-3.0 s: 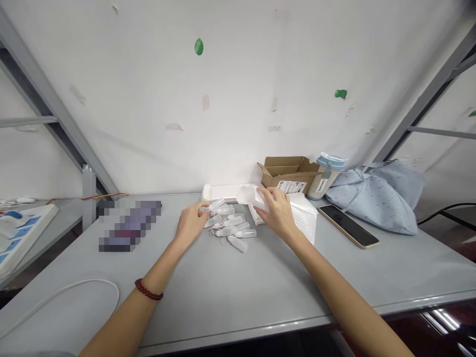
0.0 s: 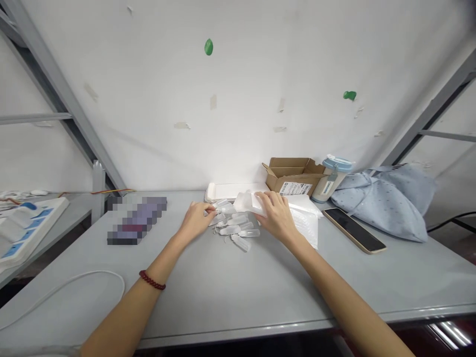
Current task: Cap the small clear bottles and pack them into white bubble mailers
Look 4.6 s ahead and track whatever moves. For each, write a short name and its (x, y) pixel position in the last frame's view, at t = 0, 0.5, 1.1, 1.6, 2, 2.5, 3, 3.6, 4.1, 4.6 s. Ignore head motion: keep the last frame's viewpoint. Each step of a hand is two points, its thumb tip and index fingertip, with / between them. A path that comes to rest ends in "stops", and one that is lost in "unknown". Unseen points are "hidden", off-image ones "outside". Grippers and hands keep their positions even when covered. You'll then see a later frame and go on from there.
white bubble mailer: (286, 213) (289, 215) (282, 216) (288, 214) (287, 214) (280, 218) (287, 215) (274, 206) (292, 211) (296, 226)
small clear bottle: hidden hidden hidden (218, 206) (215, 204) (231, 208) hidden hidden hidden hidden
left hand: (215, 211)/(217, 211) (211, 200)/(212, 206) (220, 205)/(225, 203) (209, 209)/(211, 209) (207, 202)/(208, 205) (225, 210)/(228, 213) (207, 196)/(213, 196) (226, 202)/(231, 204) (234, 207)/(239, 209) (238, 211)/(242, 213)
right hand: (258, 209)/(256, 196) (260, 210)/(257, 197) (257, 211)/(254, 198) (260, 208)/(259, 195) (260, 209)/(258, 196) (255, 215)/(250, 202) (261, 209)/(257, 196) (263, 206)/(265, 189) (280, 221)/(308, 196) (282, 222)/(294, 197)

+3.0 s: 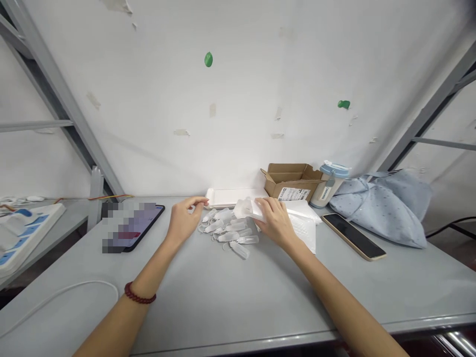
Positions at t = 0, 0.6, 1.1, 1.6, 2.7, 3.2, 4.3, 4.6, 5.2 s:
white bubble mailer: (285, 221) (272, 212) (289, 218) (294, 232) (257, 221) (266, 217) (302, 246) stops
left hand: (205, 202)/(211, 202) (224, 208)/(229, 210) (232, 214)/(237, 215) (236, 218)/(240, 220) (234, 215)/(235, 217) (237, 225)/(244, 213) (273, 249)/(259, 227) (271, 257)/(274, 246) (282, 268)/(287, 262)
right hand: (259, 215)/(255, 202) (261, 212)/(262, 195) (277, 228)/(304, 203) (279, 229)/(291, 204) (250, 225)/(235, 209) (260, 220)/(246, 211) (271, 227)/(266, 231) (270, 230)/(264, 233) (272, 232)/(265, 234)

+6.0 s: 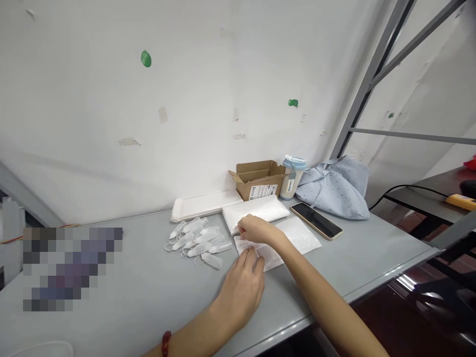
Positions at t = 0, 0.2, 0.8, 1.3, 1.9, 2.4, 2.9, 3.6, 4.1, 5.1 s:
white bubble mailer: (205, 205) (205, 205) (205, 205) (205, 205) (205, 205) (205, 205) (205, 205) (209, 202) (210, 204) (235, 224)
left hand: (258, 273)/(263, 260) (258, 272)/(263, 260) (255, 266)/(259, 256) (254, 267)/(258, 254) (255, 266)/(259, 254) (260, 267)/(265, 250) (265, 266)/(265, 248) (200, 209)/(200, 216) (193, 211)/(196, 215) (196, 228)/(200, 228)
right hand: (245, 237)/(244, 240) (245, 235)/(241, 237) (243, 232)/(240, 232) (251, 227)/(259, 226) (254, 230)/(261, 226) (251, 233)/(250, 232) (250, 231)/(249, 232) (240, 217)/(245, 220) (233, 214)/(231, 203) (218, 242)/(206, 215)

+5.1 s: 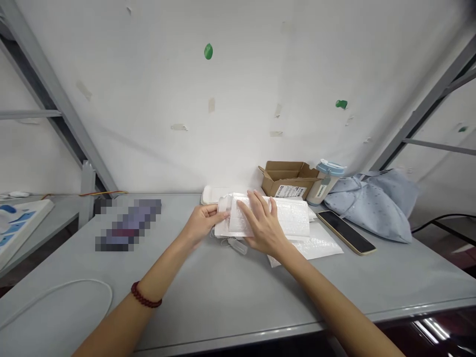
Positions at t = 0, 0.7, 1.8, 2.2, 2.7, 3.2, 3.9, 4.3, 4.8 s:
white bubble mailer: (266, 216) (267, 218) (282, 210) (274, 213) (267, 217) (267, 218) (283, 212) (276, 213) (269, 222)
small clear bottle: (237, 246) (237, 246) (241, 235) (220, 200) (228, 204) hidden hidden hidden hidden
small clear bottle: hidden hidden hidden hidden hidden hidden (226, 224) (224, 203) (234, 218)
left hand: (230, 212)/(232, 213) (231, 213)/(227, 218) (244, 240)/(251, 234) (221, 200)/(214, 197) (224, 205)/(221, 203) (222, 207)/(231, 209) (223, 222)/(224, 228) (219, 205)/(219, 209) (231, 220)/(237, 228)
right hand: (245, 230)/(238, 203) (246, 226)/(241, 204) (267, 210)/(263, 191) (262, 214)/(256, 195) (252, 219)/(249, 199) (252, 219)/(247, 201) (263, 208)/(262, 195) (260, 212)/(256, 199) (250, 223)/(241, 209)

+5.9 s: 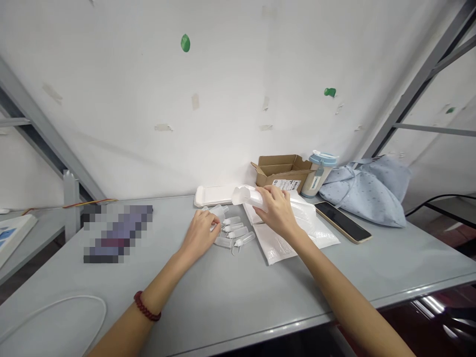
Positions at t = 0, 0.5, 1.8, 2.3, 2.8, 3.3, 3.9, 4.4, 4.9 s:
white bubble mailer: (277, 206) (272, 210) (256, 218) (254, 222) (251, 224) (245, 219) (255, 213) (260, 216) (286, 216)
small clear bottle: (218, 226) (212, 206) (223, 216) hidden hidden hidden hidden hidden hidden
left hand: (220, 223)/(221, 227) (208, 204)/(208, 208) (223, 216)/(219, 217) (229, 219)/(232, 218) (232, 225)/(231, 222) (228, 217)/(227, 212) (225, 216)/(230, 214) (229, 224)/(239, 225) (258, 228)/(255, 243)
right hand: (258, 204)/(256, 191) (256, 208)/(252, 194) (243, 221)/(236, 206) (240, 225)/(233, 213) (237, 232)/(227, 209) (247, 222)/(229, 212) (251, 220)/(237, 210) (240, 217)/(236, 211) (253, 207)/(251, 214)

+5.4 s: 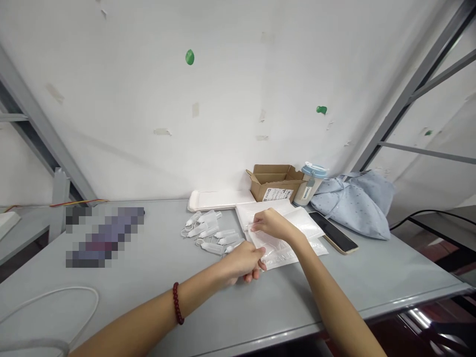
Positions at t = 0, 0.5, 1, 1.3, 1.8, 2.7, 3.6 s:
white bubble mailer: (222, 199) (222, 199) (225, 198) (226, 200) (216, 225) (239, 216) (250, 225)
left hand: (266, 248)/(262, 269) (217, 202)/(216, 204) (209, 205)/(212, 208) (207, 199)/(210, 202) (204, 242)/(209, 240) (206, 227)/(205, 231) (218, 228)/(202, 241)
right hand: (253, 228)/(255, 230) (251, 232)/(258, 230) (251, 231)/(256, 232) (252, 230)/(250, 233) (228, 230)/(219, 220) (254, 223)/(240, 219) (234, 242)/(228, 215)

